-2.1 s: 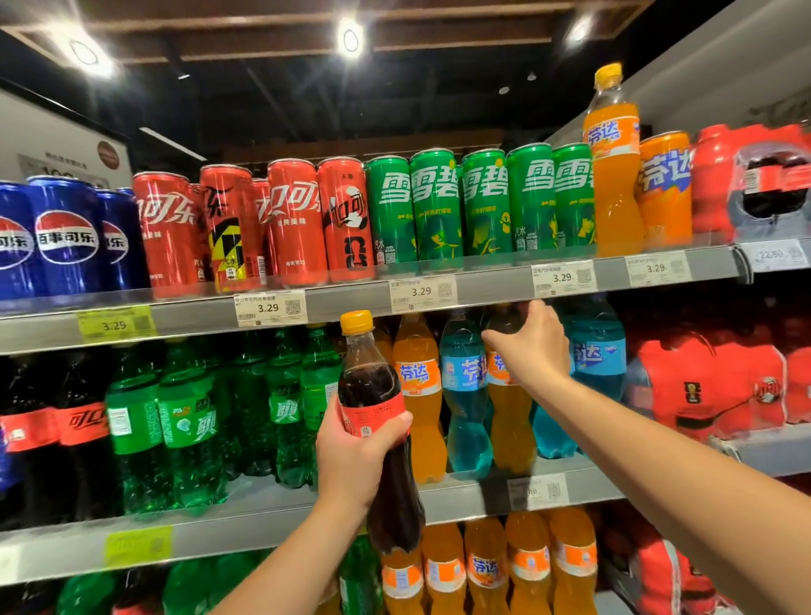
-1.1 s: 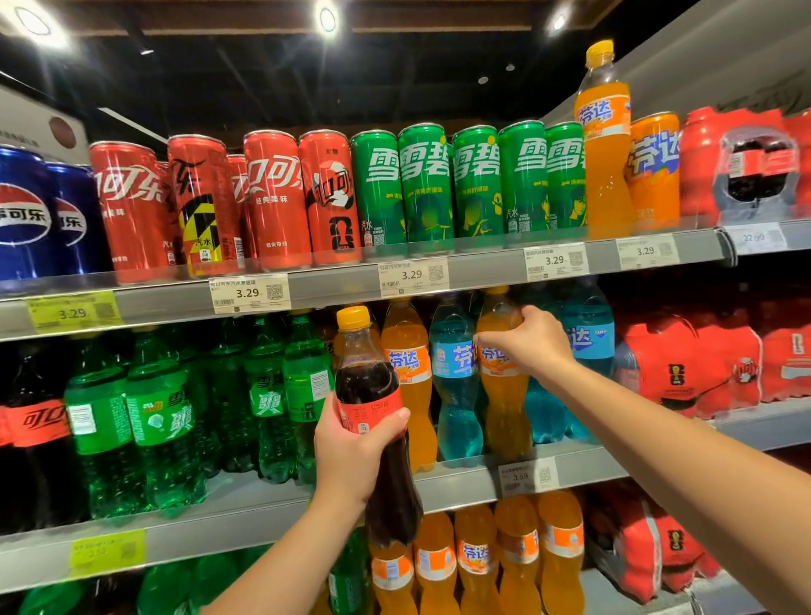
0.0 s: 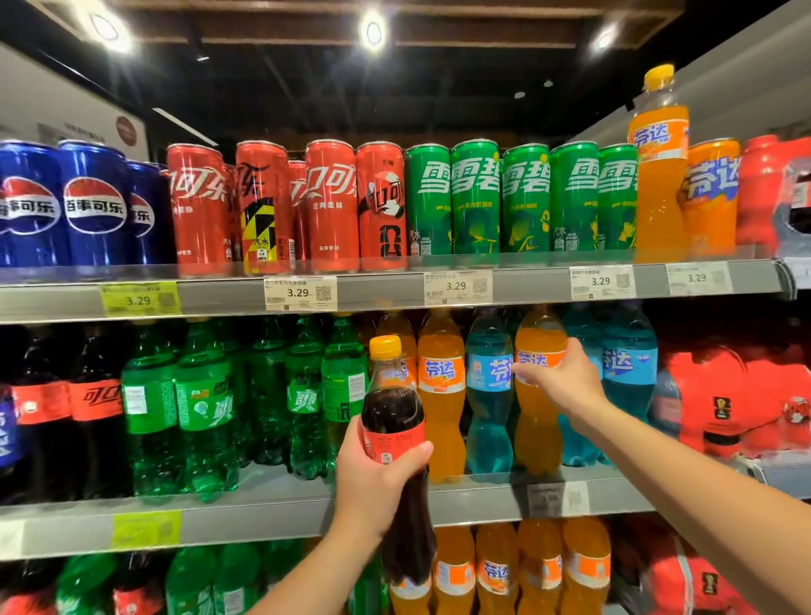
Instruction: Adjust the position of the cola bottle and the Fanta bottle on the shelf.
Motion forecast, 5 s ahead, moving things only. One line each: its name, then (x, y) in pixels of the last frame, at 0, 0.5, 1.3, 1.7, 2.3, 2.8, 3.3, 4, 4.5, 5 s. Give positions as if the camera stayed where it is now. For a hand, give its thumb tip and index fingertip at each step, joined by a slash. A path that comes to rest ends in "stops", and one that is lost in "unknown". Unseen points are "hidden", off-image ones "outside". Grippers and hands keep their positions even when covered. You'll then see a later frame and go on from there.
cola bottle with red label and yellow cap: (398, 459) (397, 462) (367, 499) (205, 548) outside (25, 548) (105, 504) (223, 509) (391, 501) (481, 477)
orange Fanta bottle: (541, 391) (544, 389) (503, 493) (343, 491) (126, 527) (174, 478) (233, 455) (326, 472) (487, 463) (526, 460)
left hand: (436, 450)/(403, 418) (430, 454)/(401, 418) (407, 484)/(370, 451) (246, 530)/(224, 493) outside/(26, 539) (2, 566)/(104, 508) (85, 514)/(167, 472) (201, 532)/(273, 505) (389, 521)/(431, 489) (497, 480)/(503, 460)
right hand: (512, 364)/(557, 344) (517, 354)/(557, 337) (465, 474)/(480, 444) (304, 476)/(327, 428) (88, 508)/(120, 464) (143, 435)/(161, 416) (204, 422)/(226, 402) (298, 448)/(338, 415) (465, 442)/(477, 415) (512, 435)/(502, 411)

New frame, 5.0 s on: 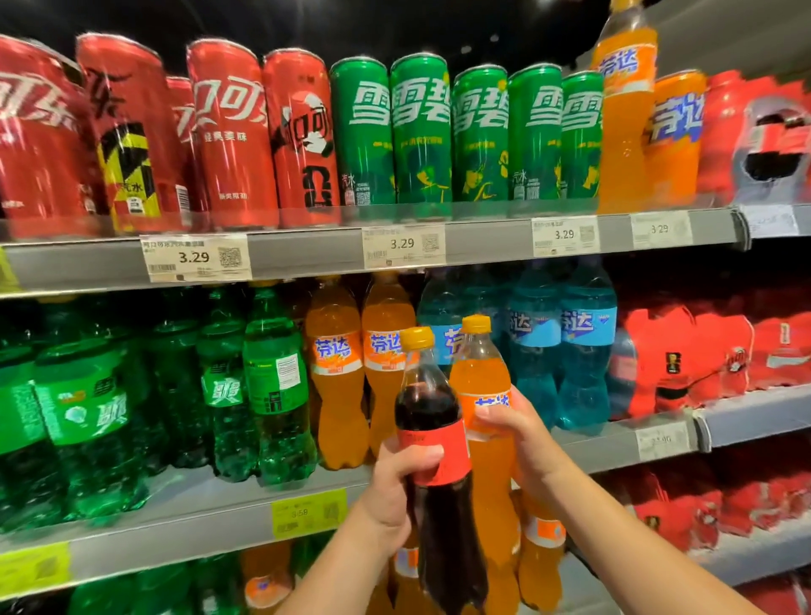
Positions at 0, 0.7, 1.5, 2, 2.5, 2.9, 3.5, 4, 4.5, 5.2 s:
cola bottle with red label and yellow cap: (438, 469) (475, 453) (405, 451) (376, 465) (362, 476) (266, 493) outside outside outside outside
orange Fanta bottle: (487, 437) (521, 434) (512, 436) (442, 453) (443, 448) (365, 454) (104, 495) (69, 512) (116, 499) (125, 504)
left hand: (457, 475)/(463, 444) (488, 445)/(500, 426) (421, 457)/(430, 422) (392, 471)/(404, 434) (380, 482)/(390, 447) (282, 497)/(297, 457) outside outside outside/(41, 511) outside
right hand: (471, 413)/(459, 384) (507, 412)/(492, 383) (513, 424)/(488, 385) (435, 435)/(419, 398) (436, 440)/(425, 391) (349, 445)/(341, 391) (84, 479)/(95, 434) (41, 490)/(78, 445) (66, 486)/(136, 431) (98, 495)/(140, 438)

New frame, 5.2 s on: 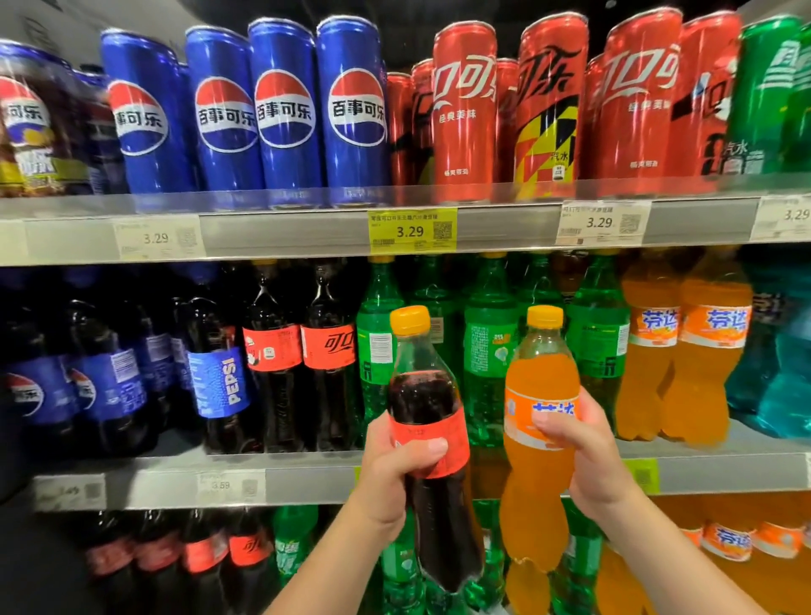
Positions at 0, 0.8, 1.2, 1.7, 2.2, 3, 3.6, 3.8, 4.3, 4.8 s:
cola bottle with red label and yellow cap: (432, 449) (377, 445) (406, 452) (387, 454) (313, 483) outside (67, 537) (106, 498) (131, 465) (80, 469)
orange Fanta bottle: (540, 437) (437, 442) (465, 441) (460, 446) (441, 452) (339, 532) (235, 505) (184, 504) (192, 473) (171, 468)
left hand: (448, 460)/(459, 429) (390, 449)/(406, 410) (419, 456)/(436, 418) (405, 459)/(419, 424) (331, 495)/(348, 444) outside/(193, 552) (89, 525)/(113, 477) (117, 487)/(148, 446) (127, 464)/(185, 427) (76, 462)/(145, 436)
right hand: (530, 426)/(520, 383) (425, 434)/(415, 391) (445, 430)/(439, 385) (443, 428)/(443, 381) (425, 424)/(431, 386) (316, 510)/(316, 459) (215, 485)/(228, 438) (159, 490)/(188, 438) (172, 456)/(198, 413) (148, 454)/(174, 411)

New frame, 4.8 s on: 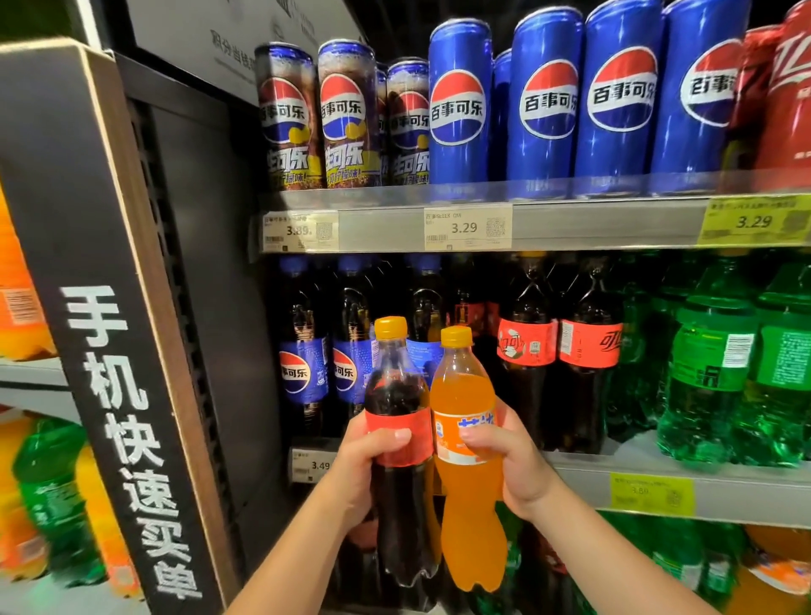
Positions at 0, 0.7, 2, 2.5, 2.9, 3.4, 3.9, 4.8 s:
cola bottle with red label and yellow cap: (402, 450) (393, 451) (476, 346) (474, 350) (472, 350) (475, 353) (475, 353) hidden
orange Fanta bottle: (466, 457) (461, 458) (597, 427) (593, 418) (581, 418) (595, 435) outside outside
left hand: (424, 445)/(432, 422) (412, 450)/(412, 405) (513, 305)/(471, 309) (509, 327)/(465, 321) (484, 343)/(473, 345) (567, 370)/(575, 336) outside/(795, 366) outside
right hand: (459, 441)/(441, 399) (456, 438)/(437, 403) (592, 389)/(571, 354) (581, 387)/(563, 347) (571, 386)/(558, 346) (582, 395)/(572, 352) outside outside

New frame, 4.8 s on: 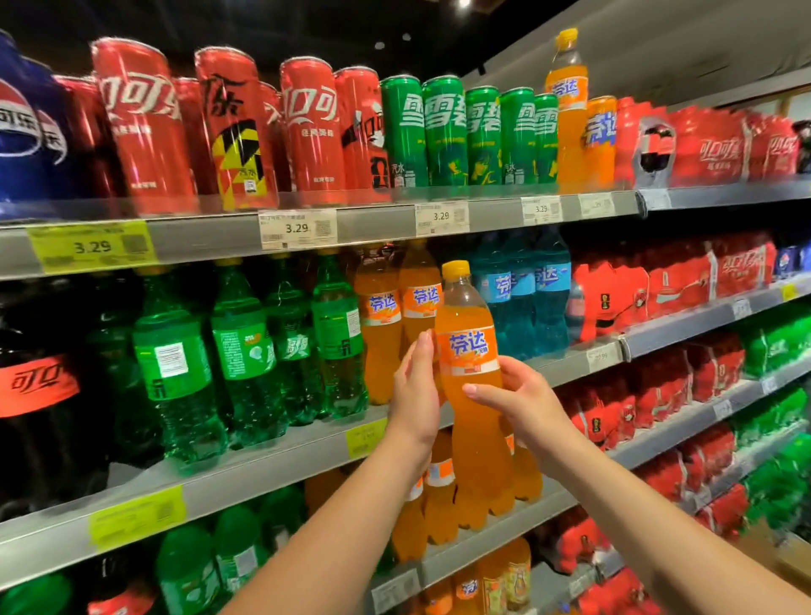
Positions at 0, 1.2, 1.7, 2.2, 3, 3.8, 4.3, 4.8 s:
orange Fanta bottle: (471, 378) (510, 283) (501, 281) (499, 275) (495, 287) (528, 288) (523, 281) (527, 266)
left hand: (426, 333)/(456, 330) (442, 312)/(457, 318) (447, 320)/(452, 323) (451, 315)/(446, 318) (449, 320)/(446, 325) (442, 323)/(442, 325) (448, 320)/(449, 330) (447, 316)/(450, 324)
right hand: (458, 385)/(463, 362) (452, 294)/(459, 283) (451, 297)/(464, 279) (449, 295)/(469, 276) (447, 313)/(461, 295) (475, 316)/(474, 310) (473, 322)/(462, 322) (483, 316)/(455, 330)

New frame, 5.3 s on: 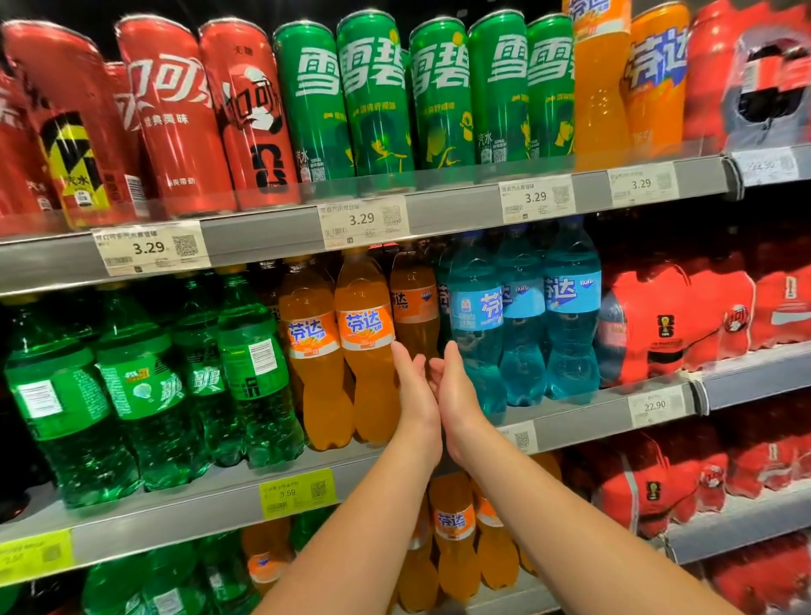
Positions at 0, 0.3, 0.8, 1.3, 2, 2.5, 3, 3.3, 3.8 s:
orange Fanta bottle: (599, 61) (599, 61) (599, 61) (599, 61) (599, 61) (600, 57) (609, 43) outside outside
left hand: (405, 339)/(429, 349) (399, 353)/(417, 357) (413, 271)/(439, 286) (505, 157)/(544, 190) outside outside/(546, 1) outside/(540, 15) outside/(542, 12) outside/(614, 12)
right hand: (442, 346)/(427, 360) (454, 348)/(431, 359) (512, 265)/(474, 302) (629, 148)/(585, 205) outside (563, 3)/outside outside outside outside

